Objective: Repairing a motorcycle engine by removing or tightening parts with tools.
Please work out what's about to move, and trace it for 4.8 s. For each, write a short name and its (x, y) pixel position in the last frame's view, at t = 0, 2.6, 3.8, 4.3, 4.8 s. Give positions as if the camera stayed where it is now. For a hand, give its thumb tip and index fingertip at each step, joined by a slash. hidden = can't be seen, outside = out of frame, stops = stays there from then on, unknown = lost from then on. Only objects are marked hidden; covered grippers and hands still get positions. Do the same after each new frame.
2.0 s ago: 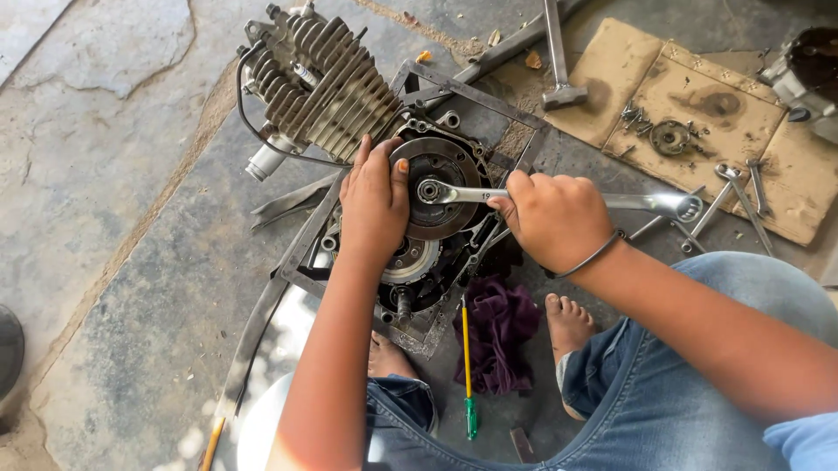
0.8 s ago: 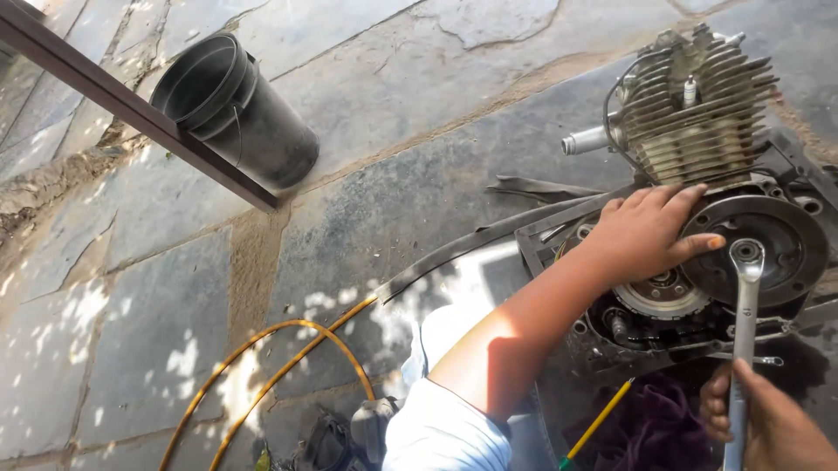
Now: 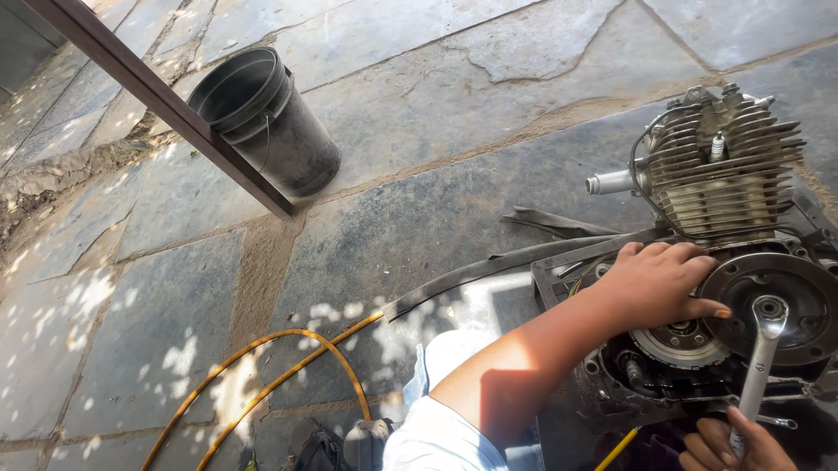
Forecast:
large silver ring wrench: (749, 406) hidden (786, 411) (807, 411) (827, 410)
left hand: (728, 318)/(714, 259) (812, 323)/(781, 274) (776, 354)/(760, 325) (767, 351)/(750, 325) (766, 344)/(765, 319)

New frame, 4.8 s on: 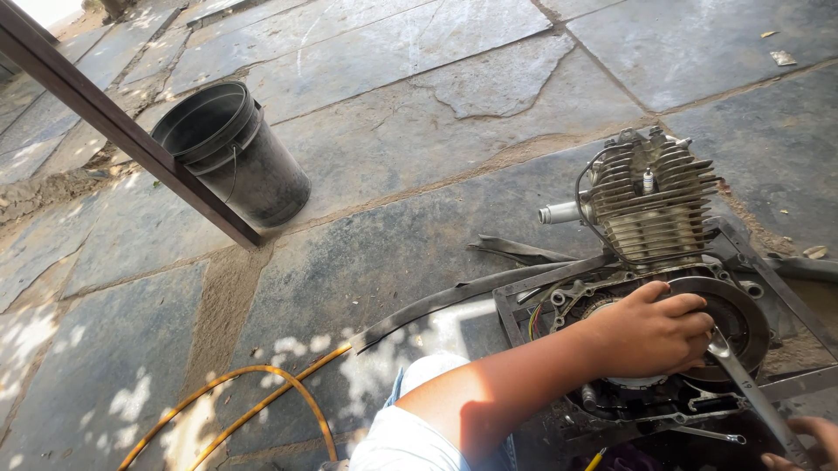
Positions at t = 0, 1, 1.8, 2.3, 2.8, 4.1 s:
large silver ring wrench: (773, 421) (783, 394) (786, 389) (781, 294) (774, 259) (630, 231)
round dark metal flywheel: (708, 330) (714, 328) (704, 327) (709, 319) (700, 322) (692, 303)
left hand: (702, 361)/(701, 338) (688, 368)/(712, 337) (679, 350)/(704, 338) (687, 350)/(704, 336) (689, 354)/(701, 341) (676, 354)/(682, 331)
right hand: (765, 440)/(793, 415) (714, 452)/(738, 417) (819, 391)/(785, 407) (746, 311)/(769, 321) (711, 302)/(769, 298) (648, 319)/(673, 263)

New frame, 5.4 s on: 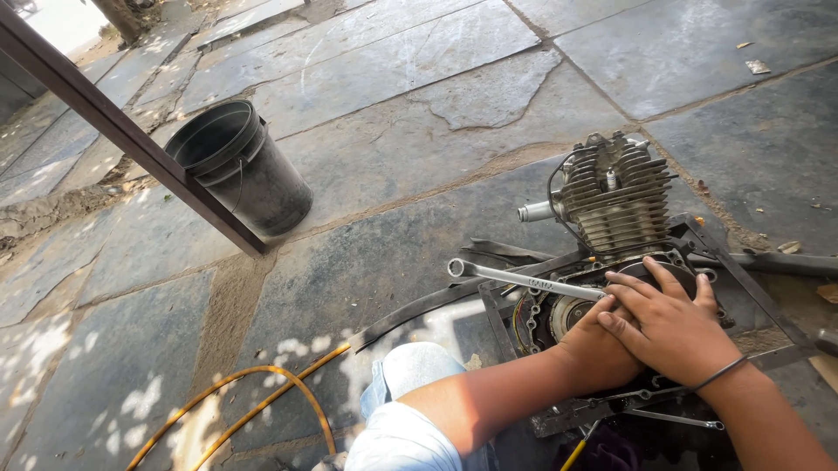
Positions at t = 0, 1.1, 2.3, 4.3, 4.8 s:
large silver ring wrench: (547, 285) (564, 288) (613, 412) hidden hidden
round dark metal flywheel: (648, 298) (667, 297) (671, 314) (684, 307) (693, 311)
left hand: (644, 352)/(650, 322) (559, 298)/(547, 281) outside (661, 355)/(683, 310) (675, 362)/(696, 317)
right hand: (605, 317)/(609, 284) (618, 350)/(627, 288) (634, 416)/(645, 325) unknown

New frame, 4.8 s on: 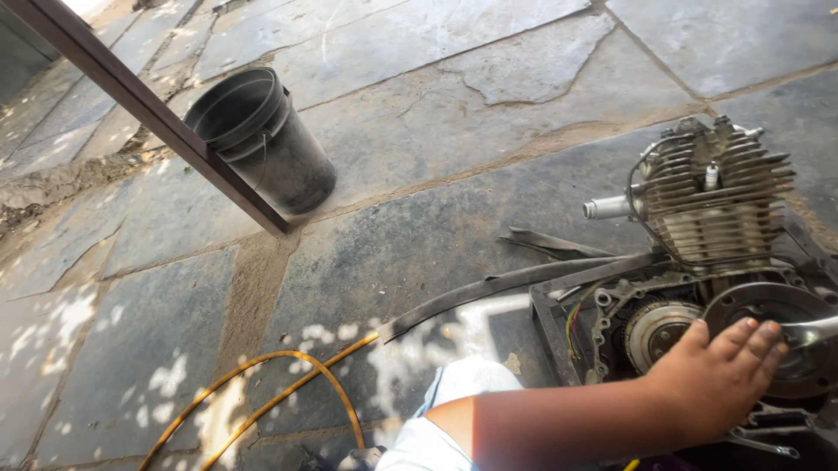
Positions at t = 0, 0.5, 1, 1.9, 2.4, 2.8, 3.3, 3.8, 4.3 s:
large silver ring wrench: hidden hidden (638, 379) (664, 376) (655, 377) (648, 378) (651, 374) (655, 370) (659, 388)
round dark metal flywheel: (773, 338) (749, 340) (755, 326) (743, 314) (741, 305) (742, 302) (746, 305) stops
left hand: (746, 393)/(776, 344) (765, 444)/(791, 375) (752, 444)/(756, 401) (700, 361)/(765, 329) (704, 362)/(764, 328) (702, 361)/(764, 327) (701, 365)/(761, 329) (699, 367)/(752, 331) (727, 383)/(760, 335)

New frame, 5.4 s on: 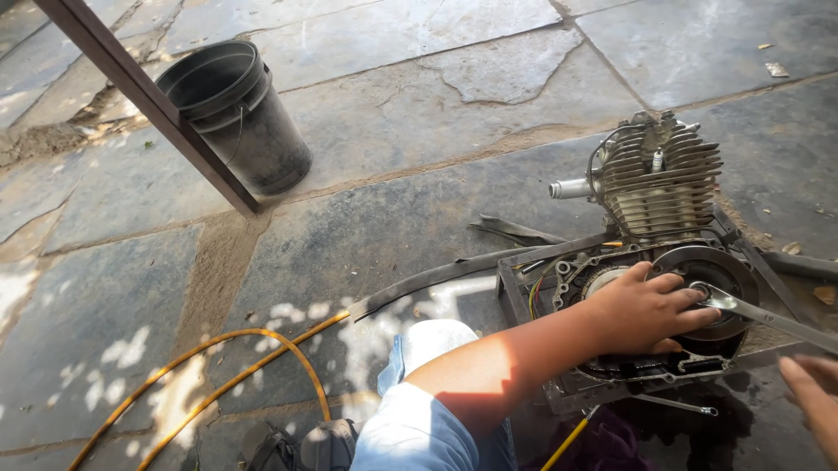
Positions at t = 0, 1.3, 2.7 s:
large silver ring wrench: (792, 328) (587, 300) (616, 342)
left hand: (672, 352)/(718, 312) (679, 356)/(694, 333) (665, 321)/(661, 298)
right hand: (782, 364)/(803, 365) (687, 283)/(678, 263) (679, 341)/(701, 323)

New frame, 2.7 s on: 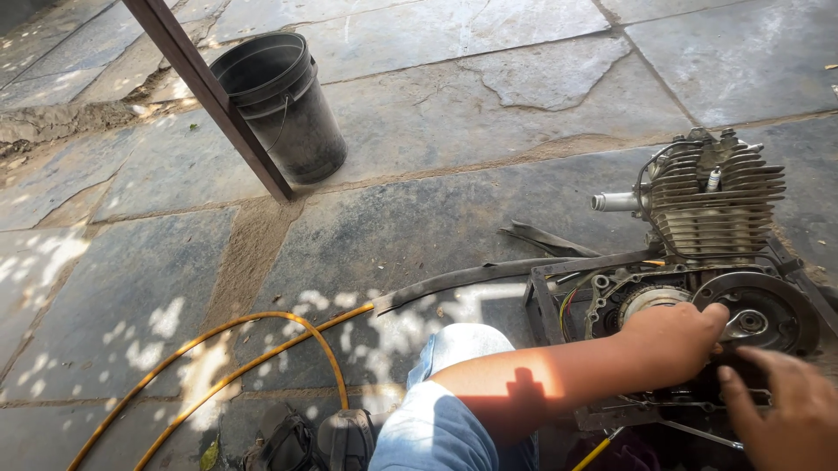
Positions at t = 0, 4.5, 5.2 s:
large silver ring wrench: (655, 366) (662, 326) (666, 326)
round dark metal flywheel: (753, 321) (753, 294) (753, 294)
left hand: (711, 350)/(708, 325) (716, 323)/(714, 315) (718, 325)/(713, 318)

